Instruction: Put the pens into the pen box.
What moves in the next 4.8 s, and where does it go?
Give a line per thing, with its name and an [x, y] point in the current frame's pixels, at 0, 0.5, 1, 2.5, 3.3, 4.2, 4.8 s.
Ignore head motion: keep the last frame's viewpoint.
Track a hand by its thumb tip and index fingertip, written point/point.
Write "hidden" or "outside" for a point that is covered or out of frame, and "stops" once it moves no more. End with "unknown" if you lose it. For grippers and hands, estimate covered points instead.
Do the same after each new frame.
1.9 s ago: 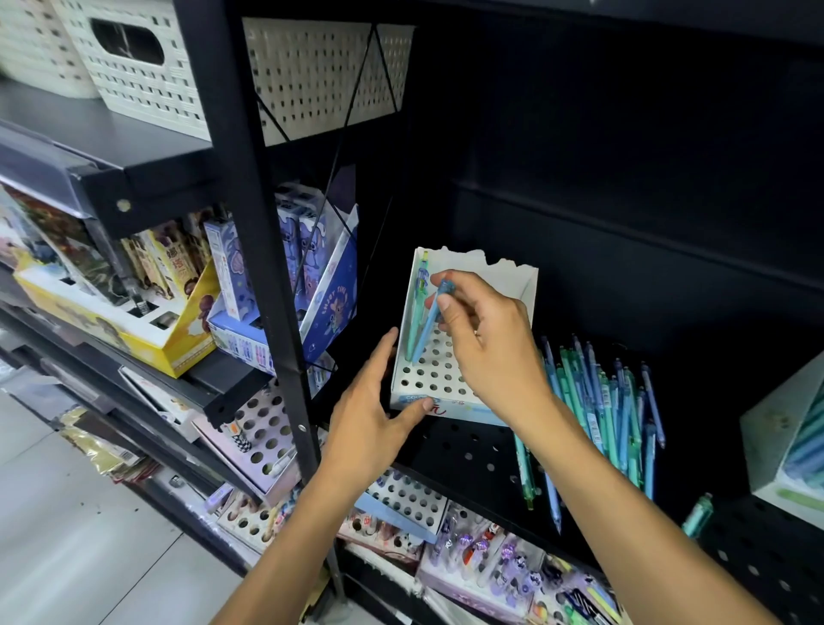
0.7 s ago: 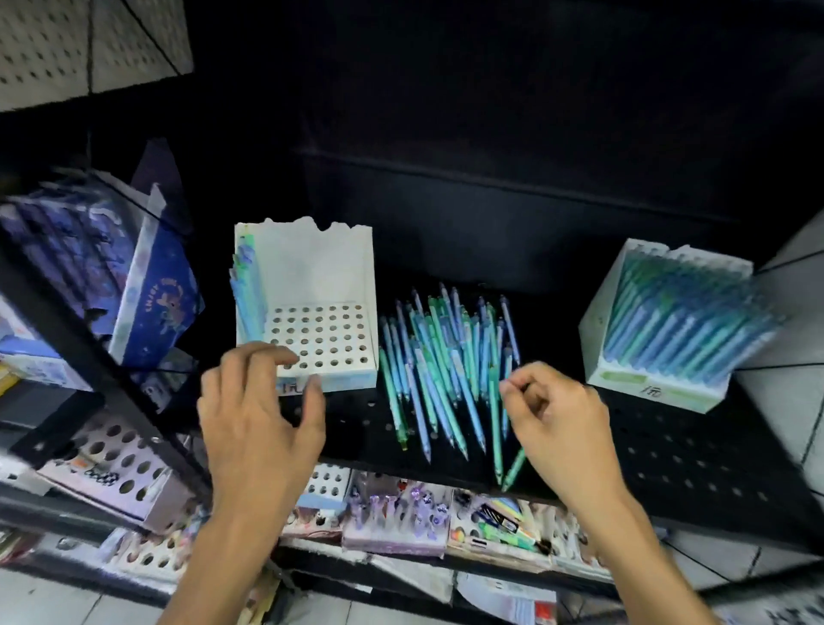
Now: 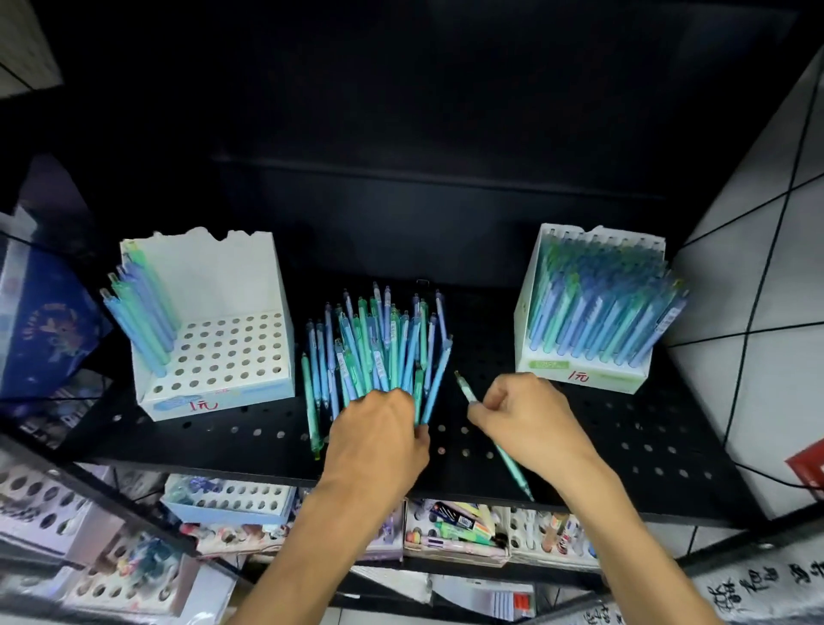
bunch of blue and green pens: hidden [416, 434] [419, 393] [387, 385] [356, 365] [354, 372] [340, 348]
periwinkle blue pen: hidden hidden hidden hidden hidden [438, 322] [360, 280]
left hand: [435, 412]/[409, 429] [434, 436]/[417, 447] [424, 400]/[435, 362] [407, 367]/[415, 352] [355, 320]/[376, 332] [361, 329]/[377, 337] [377, 301]/[377, 323]
right hand: [465, 404]/[481, 416] [444, 381]/[479, 401] [458, 359]/[471, 382] [447, 365]/[474, 364] [433, 301]/[436, 319] [445, 339]/[454, 339] [362, 317]/[363, 341]

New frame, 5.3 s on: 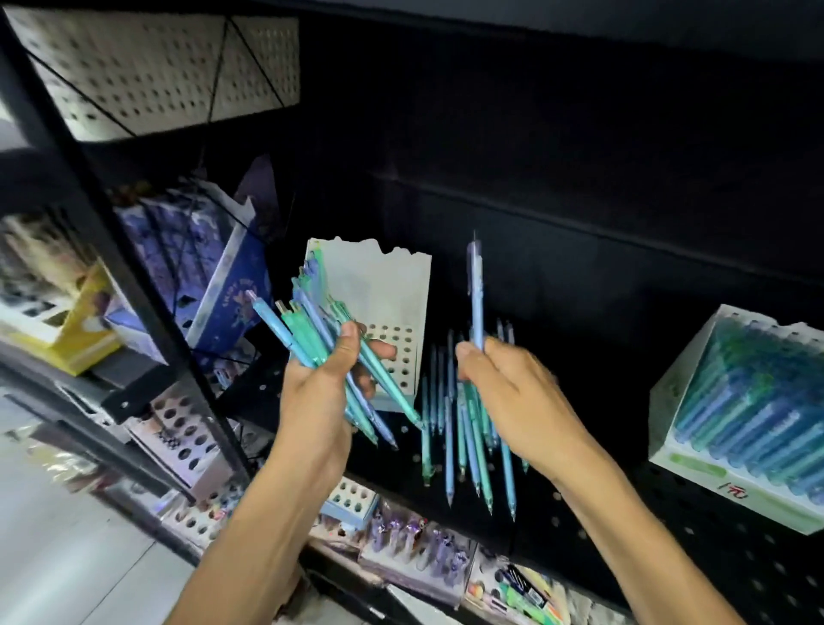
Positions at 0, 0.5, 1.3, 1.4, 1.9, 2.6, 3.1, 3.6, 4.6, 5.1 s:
bunch of blue and green pens: [328, 361] [216, 381] [200, 382] [201, 380] [247, 365] [248, 382] [256, 378] [222, 374] [223, 375] [274, 380]
periwinkle blue pen: [476, 303] [312, 311] [267, 336] [277, 333] stops
green pen: [376, 365] [252, 384] [240, 387] [241, 386] [305, 346] [333, 288] [299, 281] stops
light blue pen: hidden hidden hidden hidden hidden hidden [241, 418] [321, 289] [307, 299] [263, 282]
periwinkle blue pen: hidden hidden hidden hidden hidden hidden hidden hidden [152, 377] [192, 380]
light blue pen: [290, 339] [170, 371] [165, 369] [168, 369] [223, 347] [234, 377] [234, 354] [198, 358] [201, 361] [254, 356]
left hand: [352, 324]/[363, 335] [230, 339]/[244, 354] [224, 344]/[243, 350] [225, 343]/[245, 350] [278, 338]/[294, 360] [273, 368]/[280, 399] [302, 370]/[317, 380] [262, 348]/[280, 340] [266, 354]/[282, 348] [322, 366]/[326, 381]
right hand: [465, 342]/[464, 386] [295, 339]/[309, 349] [290, 365]/[301, 368] [294, 355]/[297, 355] [336, 290]/[327, 287] [339, 272]/[341, 274] [279, 350]/[283, 363] [359, 244]/[370, 256] [322, 273]/[336, 283] [295, 328]/[281, 318]

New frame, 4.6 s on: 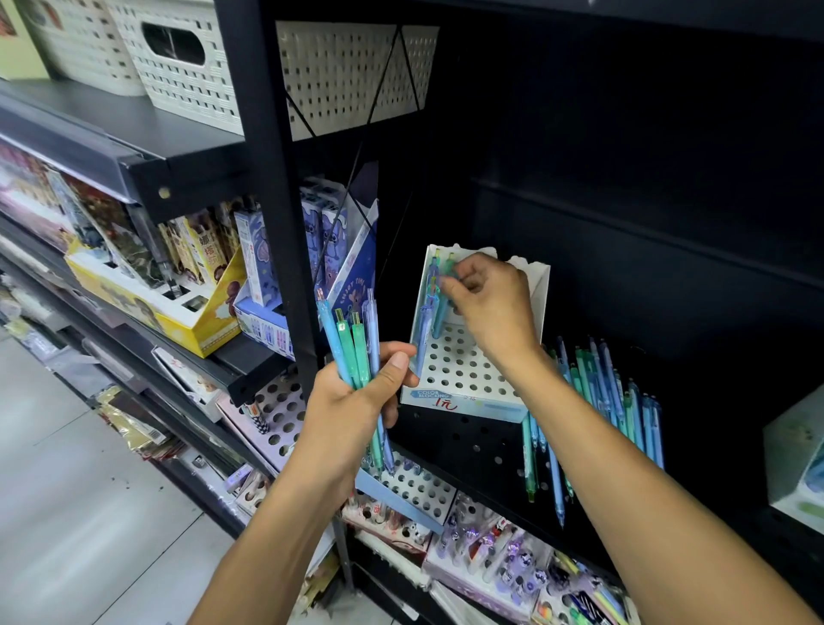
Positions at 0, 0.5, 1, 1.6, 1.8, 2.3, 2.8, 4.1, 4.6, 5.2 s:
bunch of blue and green pens: [359, 374] [414, 384] [357, 380] [366, 384] [377, 385] [415, 389] [383, 393] [357, 381] [405, 381] [379, 375]
light blue pen: [442, 305] [453, 292] [453, 292] hidden hidden hidden hidden hidden hidden hidden
periwinkle blue pen: [377, 380] [442, 391] [495, 296] [445, 310] [451, 307] [451, 307] [451, 307] hidden hidden hidden
periwinkle blue pen: hidden hidden hidden hidden hidden [429, 384] [479, 339] [440, 322] [446, 312] [446, 312]
green pen: hidden hidden hidden hidden hidden hidden [396, 381] [369, 370] [417, 381] [480, 322]
light blue pen: [340, 358] [398, 359] [346, 367] [353, 368] [366, 366] [404, 373] [374, 381] [351, 374] [398, 371] [375, 366]
left hand: [400, 357]/[414, 352] [462, 375]/[466, 390] [396, 353]/[411, 363] [404, 355]/[419, 367] [422, 366]/[434, 381] [461, 388]/[468, 407] [426, 391]/[447, 388] [400, 361]/[417, 369] [443, 374]/[443, 431] [412, 353]/[444, 362]
right hand: [437, 279]/[449, 290] [435, 335]/[420, 323] [494, 267]/[511, 278] [431, 302]/[451, 300] [451, 292]/[460, 297] [435, 365]/[433, 353] [523, 281]/[510, 277] [452, 285]/[453, 278] [425, 358]/[423, 360] [510, 299]/[492, 293]

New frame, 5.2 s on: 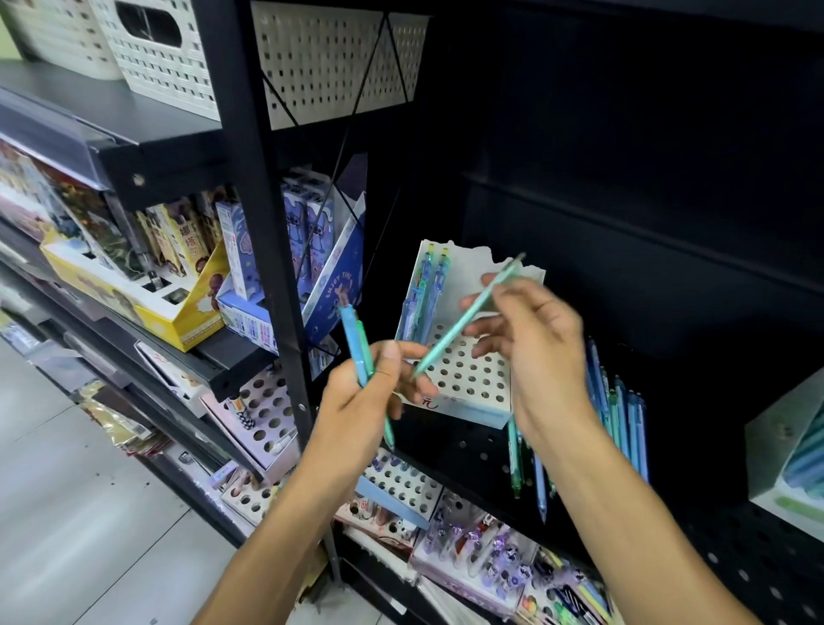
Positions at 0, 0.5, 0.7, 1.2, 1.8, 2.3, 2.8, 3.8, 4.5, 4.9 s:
bunch of blue and green pens: [363, 370] [328, 367] [342, 368] [393, 370] hidden hidden hidden hidden hidden hidden
green pen: [466, 317] [435, 327] [423, 324] [425, 322] [427, 320] [427, 320] [427, 320] hidden hidden hidden
green pen: [372, 380] [339, 378] [352, 379] [411, 360] [460, 324] [423, 337] stops
light blue pen: [358, 361] [322, 360] [337, 360] [388, 367] [326, 364] [355, 361] [493, 321] [450, 291] stops
left hand: [397, 348]/[429, 357] [354, 342]/[385, 348] [372, 352]/[399, 361] [414, 403]/[444, 395] [348, 391]/[371, 336] [374, 388]/[390, 328] [447, 400]/[393, 312] [422, 375]/[412, 340] [631, 399]/[627, 390] [634, 425]/[632, 419]
right hand: [496, 295]/[478, 288] [442, 318]/[437, 318] [433, 312]/[435, 321] [416, 355]/[401, 366] [481, 307]/[467, 311] [424, 323]/[435, 334] [510, 307]/[496, 293] [550, 327]/[542, 324] [638, 444]/[658, 435] [666, 465]/[680, 442]

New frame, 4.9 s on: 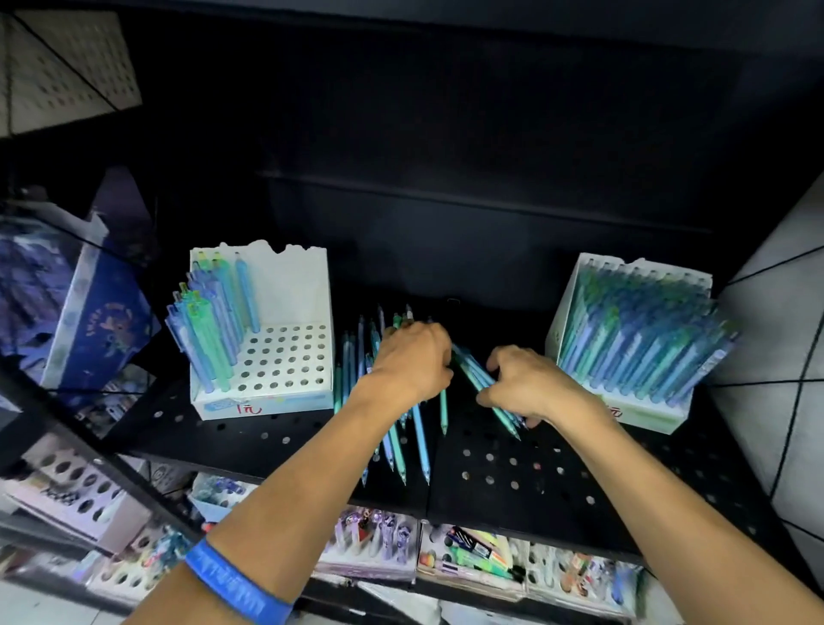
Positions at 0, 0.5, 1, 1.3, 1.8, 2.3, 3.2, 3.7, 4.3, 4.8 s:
bunch of blue and green pens: [489, 390] [483, 367] [434, 337] [410, 363] [382, 379] [392, 370] [378, 381] [387, 384] [366, 392] [381, 392]
left hand: [447, 370]/[447, 364] [456, 378]/[454, 381] [436, 304]/[454, 322] [405, 319]/[425, 336] [387, 348]/[400, 341] [414, 314]/[423, 336] [396, 335]/[400, 345] [423, 337]/[411, 355] [380, 335]/[385, 350] [396, 338]/[390, 343]
right hand: [477, 396]/[490, 371] [499, 393]/[492, 365] [432, 353]/[420, 333] [475, 362]/[466, 367] [459, 343]/[450, 334] [403, 353]/[403, 349] [421, 384]/[440, 403] [402, 368]/[418, 388] [451, 346]/[459, 326] [433, 331]/[424, 326]

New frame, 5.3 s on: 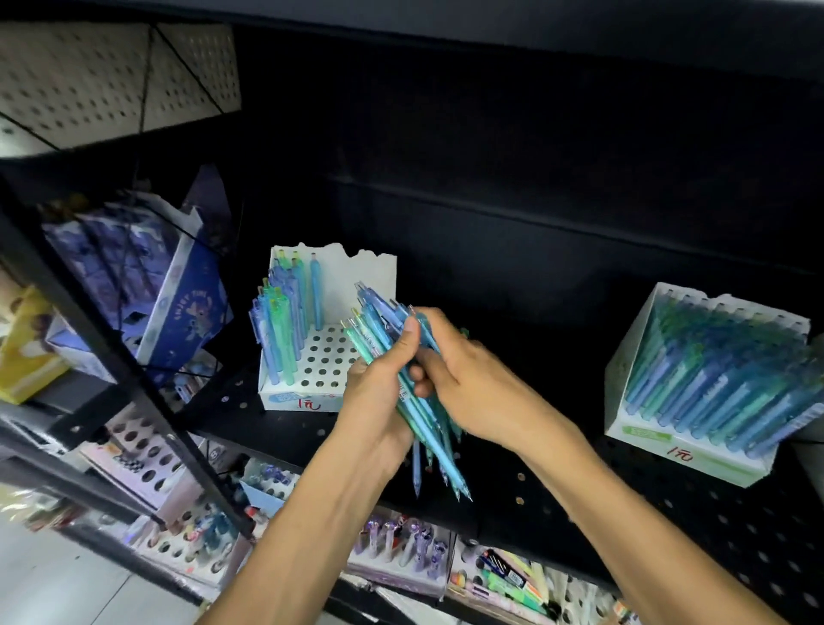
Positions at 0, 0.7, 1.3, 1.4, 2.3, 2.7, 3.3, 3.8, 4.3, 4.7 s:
bunch of blue and green pens: [403, 380] [260, 350] [197, 368] [196, 367] [200, 367] [180, 376] [200, 370] [221, 367] [181, 376] [192, 372]
light blue pen: [431, 345] [401, 283] [319, 288] [310, 290] [287, 299] [287, 299] [287, 299] hidden hidden hidden
light blue pen: hidden [269, 345] [181, 362] [179, 360] [274, 329] [275, 300] [241, 303] stops
periwinkle blue pen: hidden hidden hidden hidden [220, 342] [204, 352] [223, 347] [256, 328] [314, 312] [305, 316]
left hand: [424, 322]/[427, 329] [273, 311]/[278, 324] [212, 325]/[209, 340] [211, 326]/[213, 339] [218, 323]/[220, 330] [201, 331]/[205, 334] [230, 330]/[230, 335] [251, 334]/[255, 347] [207, 332]/[219, 338] [224, 334]/[225, 343]
right hand: [416, 340]/[392, 308] [398, 277]/[375, 295] [323, 275]/[324, 272] [315, 278]/[316, 277] [311, 317]/[305, 300] [311, 300]/[316, 291] [286, 328]/[285, 321] [275, 360]/[260, 346] [308, 335]/[308, 327] [296, 340]/[297, 346]

